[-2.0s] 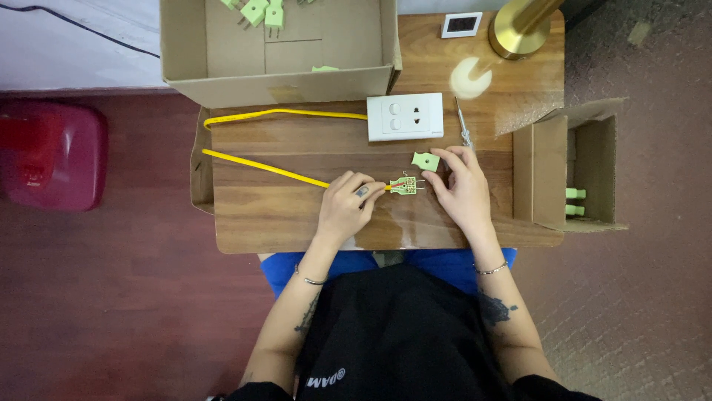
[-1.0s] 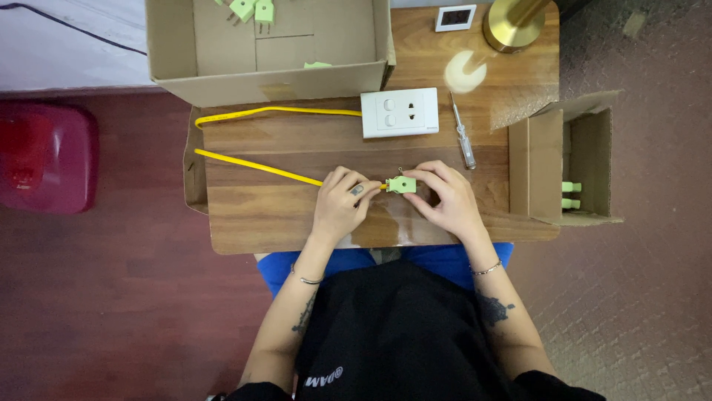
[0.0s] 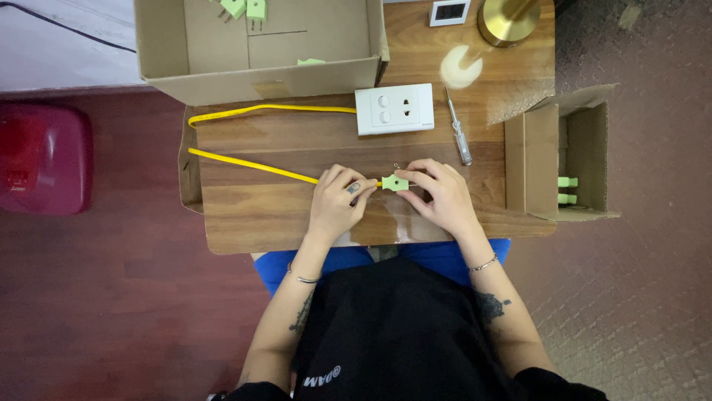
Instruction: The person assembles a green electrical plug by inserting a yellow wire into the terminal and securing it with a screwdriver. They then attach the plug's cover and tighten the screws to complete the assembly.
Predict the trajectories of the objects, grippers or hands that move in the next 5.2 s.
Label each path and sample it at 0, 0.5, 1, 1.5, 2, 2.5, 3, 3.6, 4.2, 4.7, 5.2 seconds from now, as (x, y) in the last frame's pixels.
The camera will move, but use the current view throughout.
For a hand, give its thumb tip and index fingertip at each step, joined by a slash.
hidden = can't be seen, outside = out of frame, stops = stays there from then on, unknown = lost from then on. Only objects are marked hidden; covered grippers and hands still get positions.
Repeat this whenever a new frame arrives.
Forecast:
left hand: (372, 186)/(375, 185) (383, 194)/(382, 181) (391, 196)/(395, 182) (392, 186)/(390, 186) (386, 186)/(388, 190) (388, 192)/(391, 191) (377, 175)/(391, 172) (374, 171)/(377, 167) (376, 167)/(374, 165) (390, 185)/(390, 183) (393, 187)/(393, 182)

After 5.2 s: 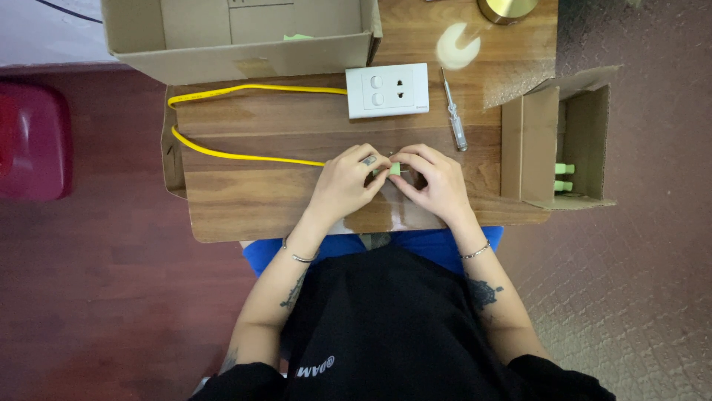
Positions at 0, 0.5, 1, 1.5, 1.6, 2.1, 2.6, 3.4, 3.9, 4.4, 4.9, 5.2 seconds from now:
green plug body with prongs: (395, 169) (392, 169) (390, 168) (390, 170) (391, 171) (387, 157) (381, 139) stops
green plug cover: hidden hidden hidden hidden hidden (388, 158) (381, 141) stops
left hand: (385, 174)/(385, 169) (382, 180)/(384, 169) (378, 177)/(384, 172) (380, 177)/(387, 170) (380, 177)/(386, 171) (383, 169)/(385, 157) (377, 153)/(376, 144) stops
right hand: (394, 176)/(392, 162) (393, 176)/(392, 162) (393, 175)/(392, 163) (394, 179)/(394, 165) (394, 180)/(399, 167) (405, 166)/(406, 146) (393, 159)/(393, 150) (391, 150)/(387, 149) stops

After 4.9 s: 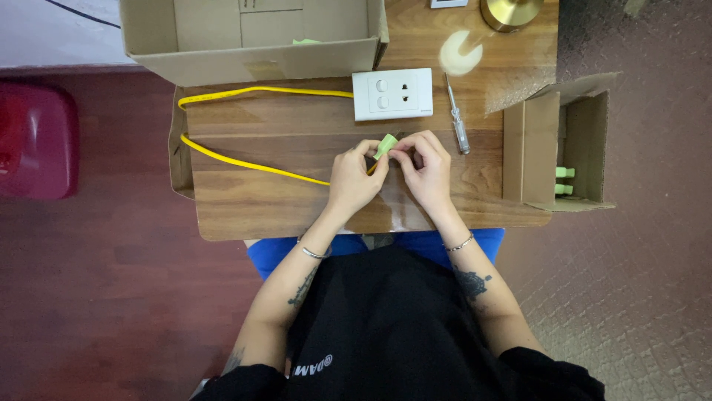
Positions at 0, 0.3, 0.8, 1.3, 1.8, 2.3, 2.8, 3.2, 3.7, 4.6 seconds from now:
clear-handled screwdriver: (456, 114) (456, 114) (456, 114) (456, 114) (467, 143) (423, 176) (422, 172) stops
right hand: (389, 148)/(395, 149) (391, 150)/(393, 151) (402, 147)/(402, 143) (455, 132)/(468, 131) (468, 151)/(475, 147) (429, 186)/(430, 180) (427, 179)/(429, 175) (425, 179)/(428, 174) (425, 181)/(427, 176) (428, 175)/(430, 165)

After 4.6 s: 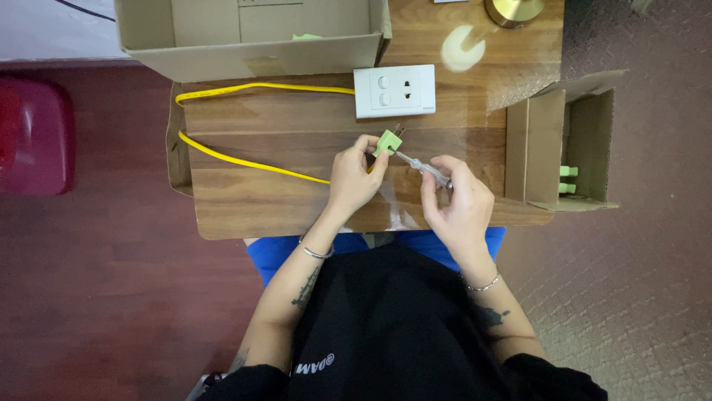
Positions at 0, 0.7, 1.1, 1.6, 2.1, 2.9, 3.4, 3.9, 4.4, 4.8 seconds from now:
right hand: (430, 174)/(432, 164) (425, 174)/(430, 159) (428, 173)/(432, 158) (430, 172)/(437, 155) (429, 174)/(434, 151) (433, 169)/(437, 154) (432, 174)/(445, 148) (429, 170)/(433, 152) (430, 170)/(431, 154) (428, 173)/(432, 160)

